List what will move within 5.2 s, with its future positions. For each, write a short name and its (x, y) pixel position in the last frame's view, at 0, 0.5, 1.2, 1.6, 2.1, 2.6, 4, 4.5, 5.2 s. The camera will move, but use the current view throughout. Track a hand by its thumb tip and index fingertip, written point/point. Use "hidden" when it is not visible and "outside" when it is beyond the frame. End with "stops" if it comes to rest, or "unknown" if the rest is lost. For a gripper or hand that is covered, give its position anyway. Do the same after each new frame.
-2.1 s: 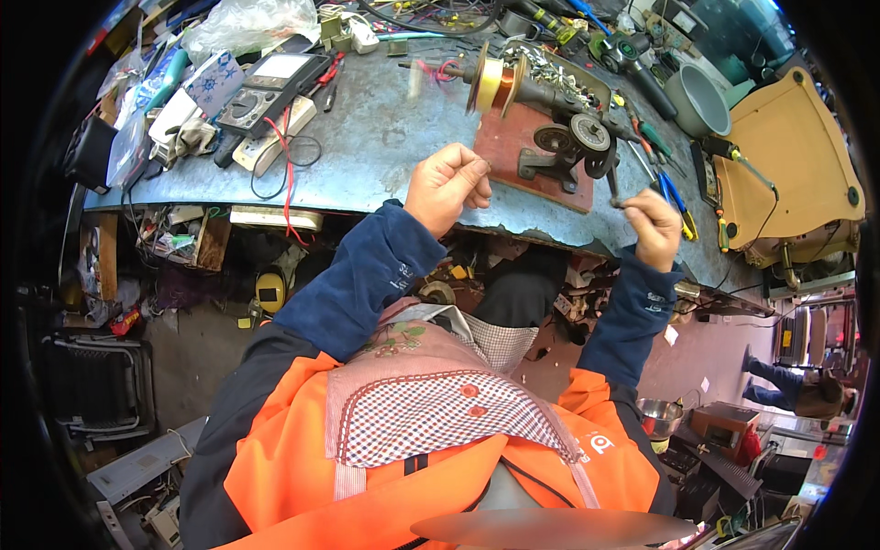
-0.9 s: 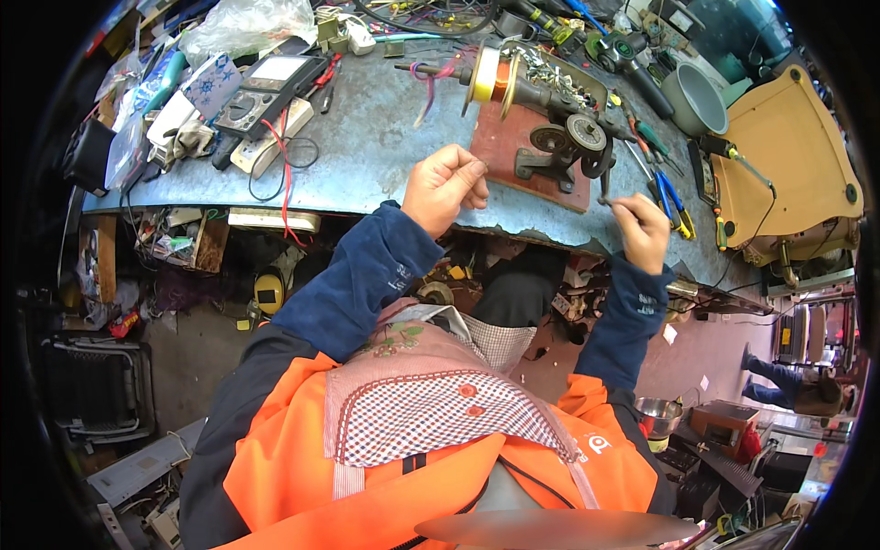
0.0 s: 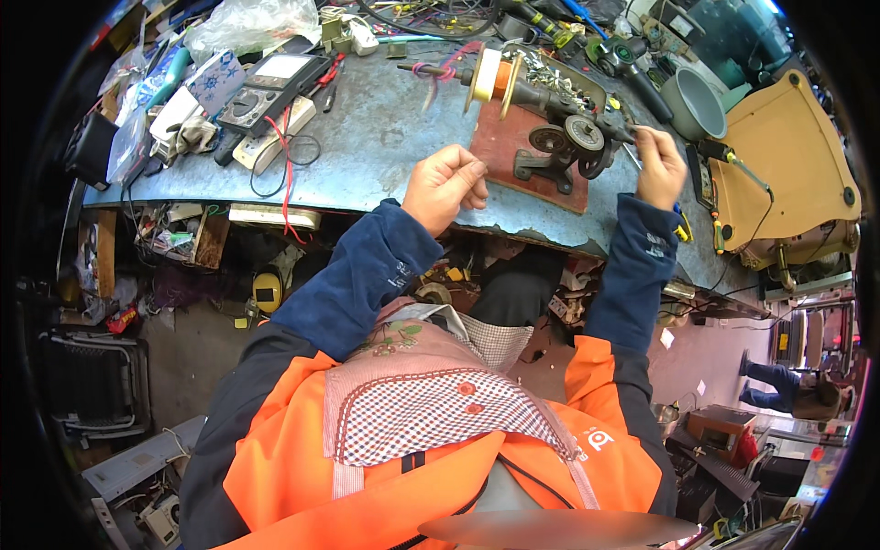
right hand: (642, 133)/(637, 130) (652, 163)/(647, 163) (647, 135)/(643, 132) (625, 202)/(624, 198) (609, 209)/(606, 203) (603, 186)/(604, 182) (639, 185)/(637, 180) (614, 208)/(612, 206) (631, 202)/(626, 204)

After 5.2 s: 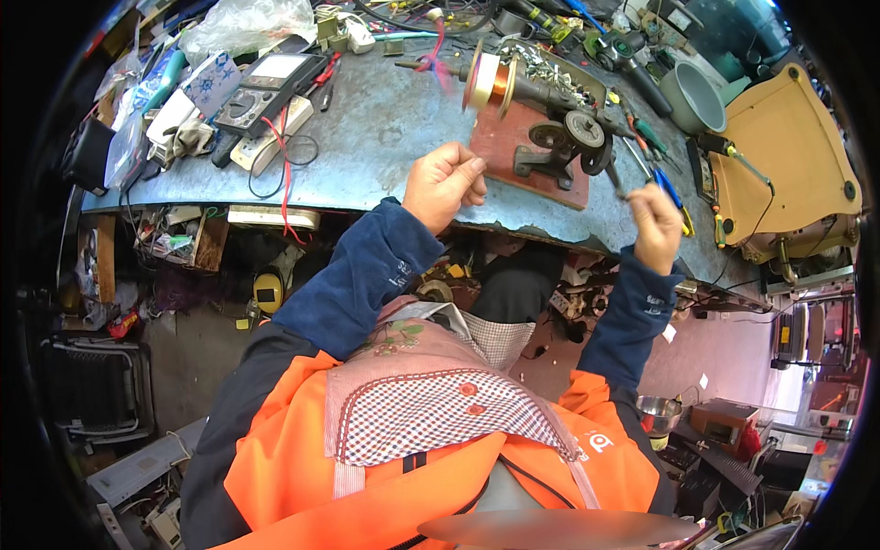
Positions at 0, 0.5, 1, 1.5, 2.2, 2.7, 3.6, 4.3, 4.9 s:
right hand: (633, 198)/(629, 200) (609, 202)/(608, 197) (603, 179)/(605, 178) (614, 147)/(617, 146) (605, 177)/(606, 172) (624, 140)/(623, 135) (638, 190)/(635, 188) (650, 139)/(644, 133) (651, 132)/(644, 128)

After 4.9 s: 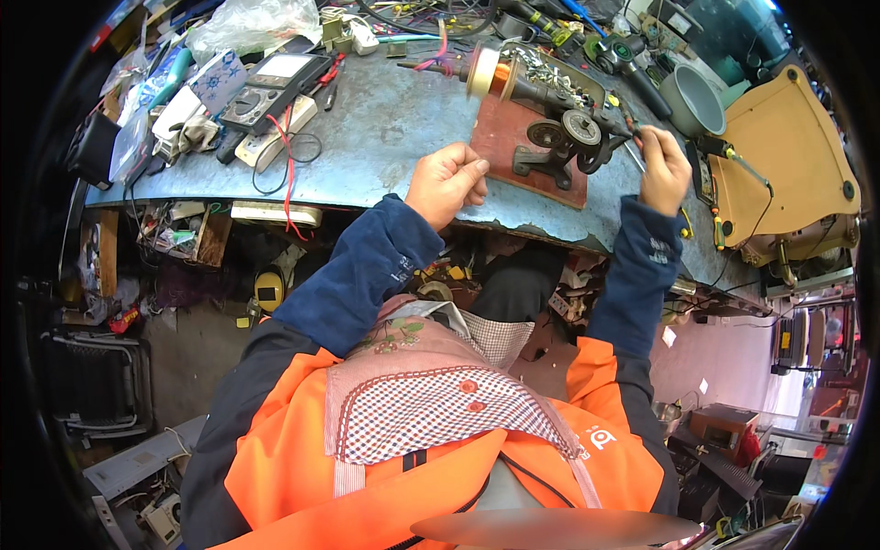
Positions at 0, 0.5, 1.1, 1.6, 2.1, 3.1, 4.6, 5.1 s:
right hand: (647, 131)/(640, 127) (645, 162)/(641, 158) (648, 149)/(643, 144) (641, 184)/(635, 179) (618, 206)/(616, 201) (603, 171)/(604, 170) (646, 149)/(642, 143) (636, 182)/(633, 180)

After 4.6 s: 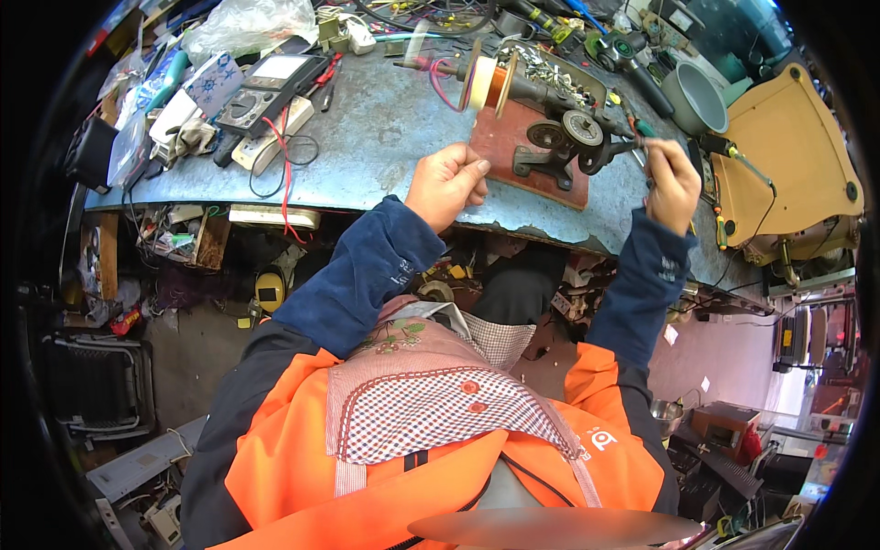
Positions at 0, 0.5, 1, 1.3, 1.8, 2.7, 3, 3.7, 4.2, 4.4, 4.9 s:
right hand: (650, 150)/(646, 144) (640, 184)/(636, 181) (604, 175)/(601, 180) (604, 179)/(602, 182) (606, 190)/(603, 198) (612, 194)/(602, 201) (610, 191)/(602, 201) (609, 192)/(604, 205) stops

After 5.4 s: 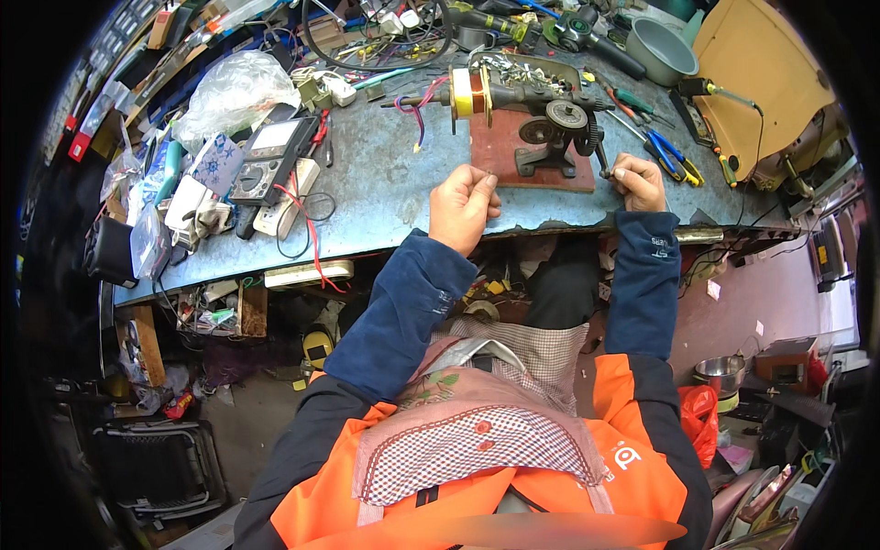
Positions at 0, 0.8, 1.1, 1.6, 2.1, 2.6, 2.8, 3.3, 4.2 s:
right hand: (620, 172)/(615, 180) (626, 175)/(616, 177) (632, 178)/(618, 175) (638, 178)/(623, 172) (634, 169)/(618, 165) (635, 168)/(618, 161) stops

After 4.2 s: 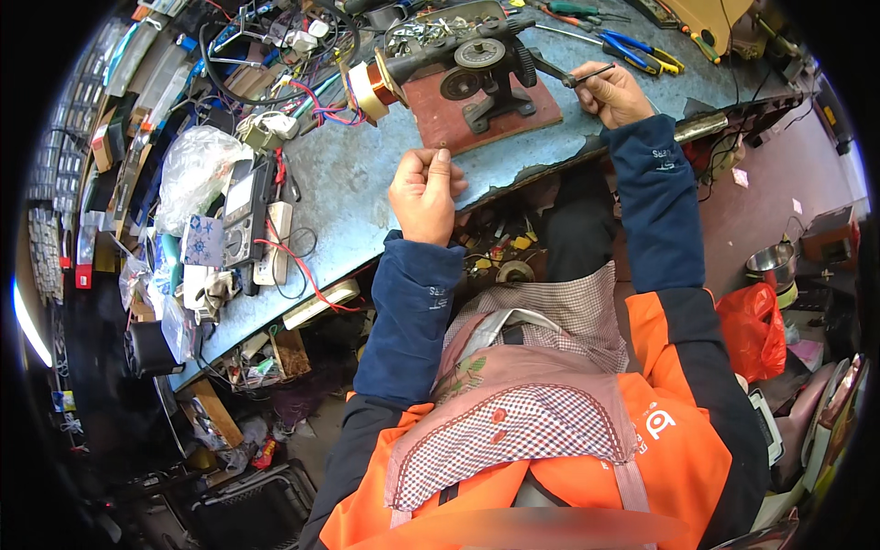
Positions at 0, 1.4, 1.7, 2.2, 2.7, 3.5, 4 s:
hand-crank coil winding machine: (470, 77) (467, 80) (466, 79) (466, 80) (467, 79) (469, 79) (489, 76)
bobbin with copper wire and yellow tape: (371, 88) (365, 89) (365, 90) (364, 90) (366, 91) (371, 90) (400, 77)
left hand: (443, 153)/(447, 161) (439, 153)/(444, 162) (441, 153)/(445, 161) (442, 153)/(445, 160) (442, 152)/(445, 161) (444, 152)/(449, 161) (445, 148)/(443, 142)

